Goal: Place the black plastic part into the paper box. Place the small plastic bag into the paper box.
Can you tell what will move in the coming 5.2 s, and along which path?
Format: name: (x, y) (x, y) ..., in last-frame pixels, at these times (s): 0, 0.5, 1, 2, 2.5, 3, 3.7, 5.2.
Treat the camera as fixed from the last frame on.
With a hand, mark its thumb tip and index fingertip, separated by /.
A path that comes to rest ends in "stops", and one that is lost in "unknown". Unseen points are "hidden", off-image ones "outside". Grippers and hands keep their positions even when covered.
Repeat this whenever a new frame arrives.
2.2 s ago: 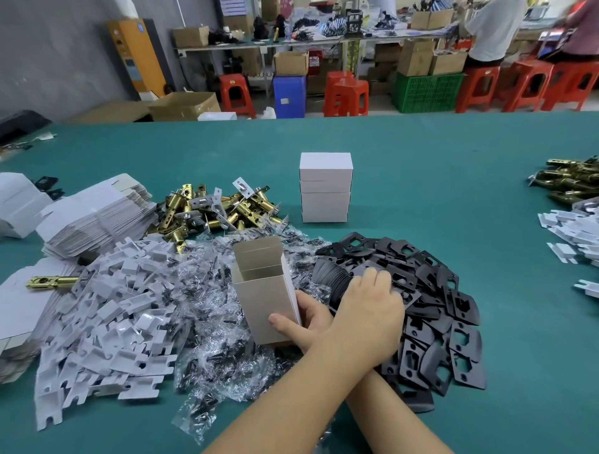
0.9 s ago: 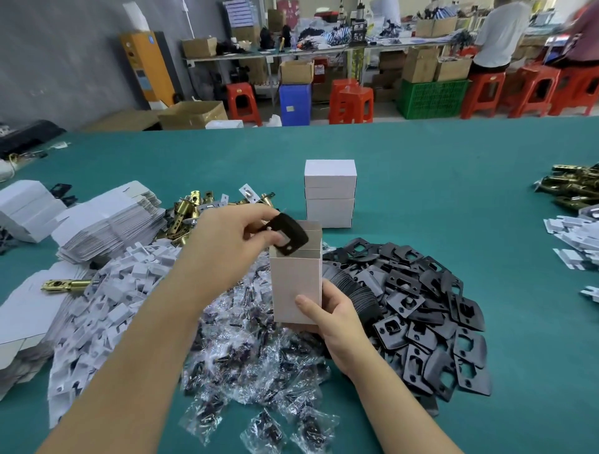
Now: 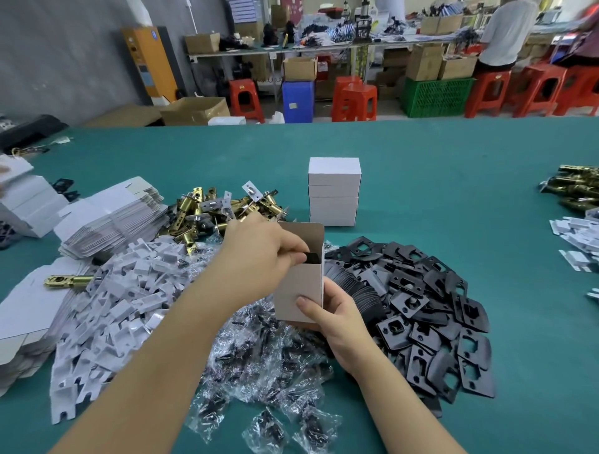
white paper box: (300, 281) (298, 283) (298, 280) (293, 285) (299, 282) (314, 271) (316, 271) (299, 288)
small plastic bag of screws: (317, 430) (317, 430) (317, 430) (317, 430) (317, 430) (317, 430) (280, 324) hidden
left hand: (306, 243)/(314, 244) (299, 261)/(309, 269) (280, 226)/(294, 226) (281, 258)/(274, 239) (279, 243)/(284, 231) (325, 389)/(324, 370) (289, 324)/(286, 326) (311, 251)/(314, 253)
right hand: (295, 297)/(296, 275) (295, 304)/(294, 279) (295, 298)/(296, 273) (291, 307)/(288, 280) (297, 301)/(296, 274) (306, 292)/(310, 269) (307, 293)/(311, 270) (295, 302)/(296, 280)

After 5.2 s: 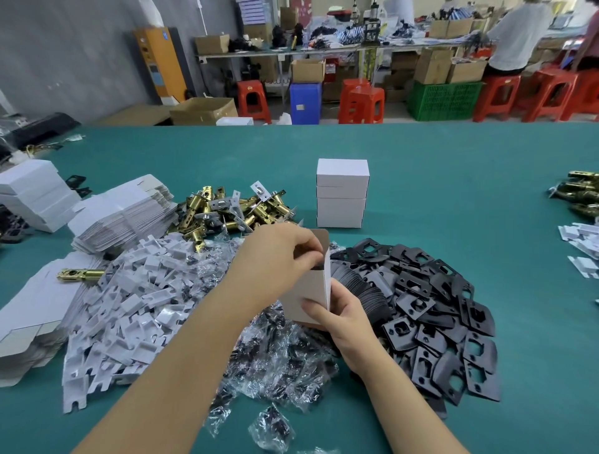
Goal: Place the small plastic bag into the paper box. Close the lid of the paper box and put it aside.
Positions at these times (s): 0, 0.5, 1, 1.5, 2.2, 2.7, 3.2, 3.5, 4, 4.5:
white paper box: (307, 286) (306, 283) (304, 286) (301, 291) (301, 290) (300, 290) (301, 288) (305, 292) (306, 296) (305, 300)
small plastic bag of screws: hidden (304, 261) (304, 265) (305, 266) (301, 265) (298, 264) (300, 264) (307, 273) hidden hidden
left hand: (320, 250)/(323, 253) (292, 231)/(293, 230) (292, 257)/(305, 246) (291, 253)/(330, 247) (299, 255)/(321, 253) (293, 242)/(314, 217) (288, 243)/(308, 238) (293, 251)/(313, 241) (298, 260)/(312, 249) (293, 268)/(308, 255)
right hand: (303, 301)/(304, 279) (303, 300)/(303, 275) (302, 303)/(299, 278) (298, 304)/(296, 282) (299, 303)/(297, 282) (300, 304)/(297, 284) (298, 304)/(331, 250) (299, 309)/(330, 255) (307, 303)/(319, 271) (307, 300)/(319, 265)

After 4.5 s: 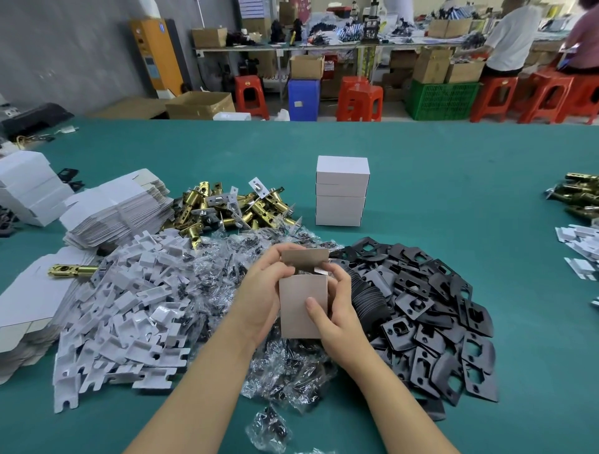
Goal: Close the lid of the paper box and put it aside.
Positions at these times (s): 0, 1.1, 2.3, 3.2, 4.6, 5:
white paper box: (304, 300) (304, 307) (304, 311) (307, 310) (304, 308) (288, 251)
left hand: (293, 267)/(308, 253) (308, 278)/(317, 260) (309, 274)/(315, 274) (300, 291)/(316, 258) (287, 288)/(298, 256) (257, 245)/(266, 249)
right hand: (306, 299)/(319, 264) (306, 301)/(317, 263) (296, 306)/(313, 261) (294, 305)/(313, 263) (304, 301)/(314, 265) (328, 273)/(322, 261)

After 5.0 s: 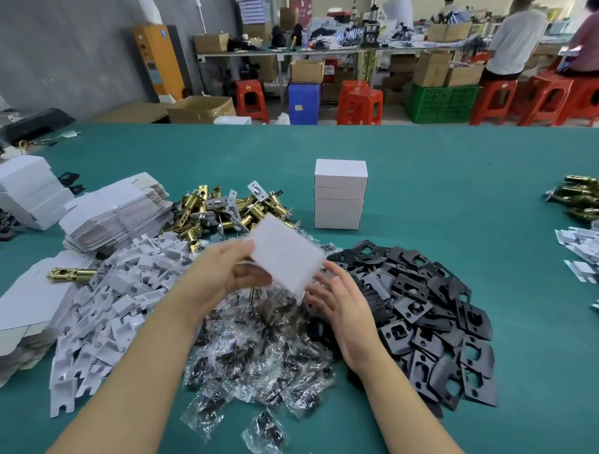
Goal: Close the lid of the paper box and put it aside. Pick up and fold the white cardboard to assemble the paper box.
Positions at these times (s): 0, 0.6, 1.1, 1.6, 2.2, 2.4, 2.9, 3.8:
white paper box: (285, 255) (334, 153) (345, 160) stops
left hand: (255, 248)/(264, 252) (315, 158)/(314, 156) (333, 178)/(326, 166) (313, 171)/(309, 179) (236, 261)/(233, 238) (173, 256)/(183, 262) (54, 304)/(10, 307) (40, 285)/(16, 294)
right hand: (326, 277)/(320, 264) (302, 293)/(303, 275) (302, 294)/(304, 274) (303, 295)/(304, 277) (288, 317)/(284, 299) stops

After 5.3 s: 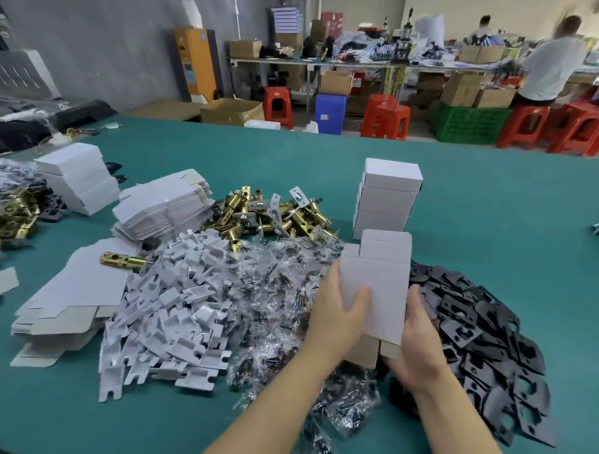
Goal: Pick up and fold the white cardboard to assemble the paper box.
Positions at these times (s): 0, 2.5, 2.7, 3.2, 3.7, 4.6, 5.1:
white cardboard box blank: (373, 295) hidden (367, 325) (351, 312) (352, 313) (353, 335) (351, 336)

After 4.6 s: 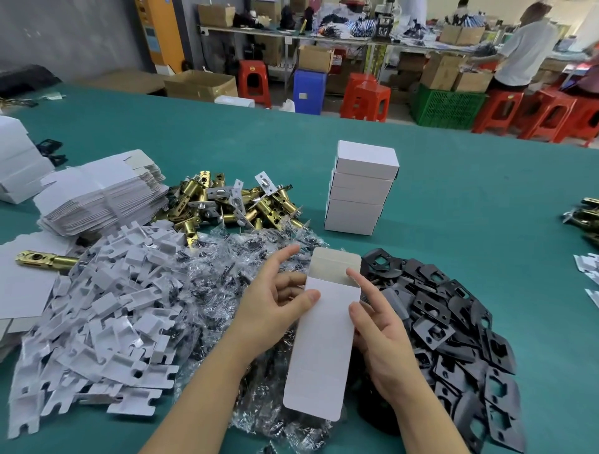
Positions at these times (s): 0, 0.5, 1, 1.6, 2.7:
white cardboard box blank: (322, 335) (321, 337) (329, 342) (327, 342) (332, 360)
left hand: (319, 294)/(300, 244) (317, 293)/(304, 259) (317, 296)/(315, 286) (317, 291)/(317, 280) (311, 293)/(319, 297)
right hand: (349, 304)/(346, 271) (347, 302)/(342, 287) (351, 302)/(342, 282) (348, 305)/(342, 285) (339, 314)/(330, 287)

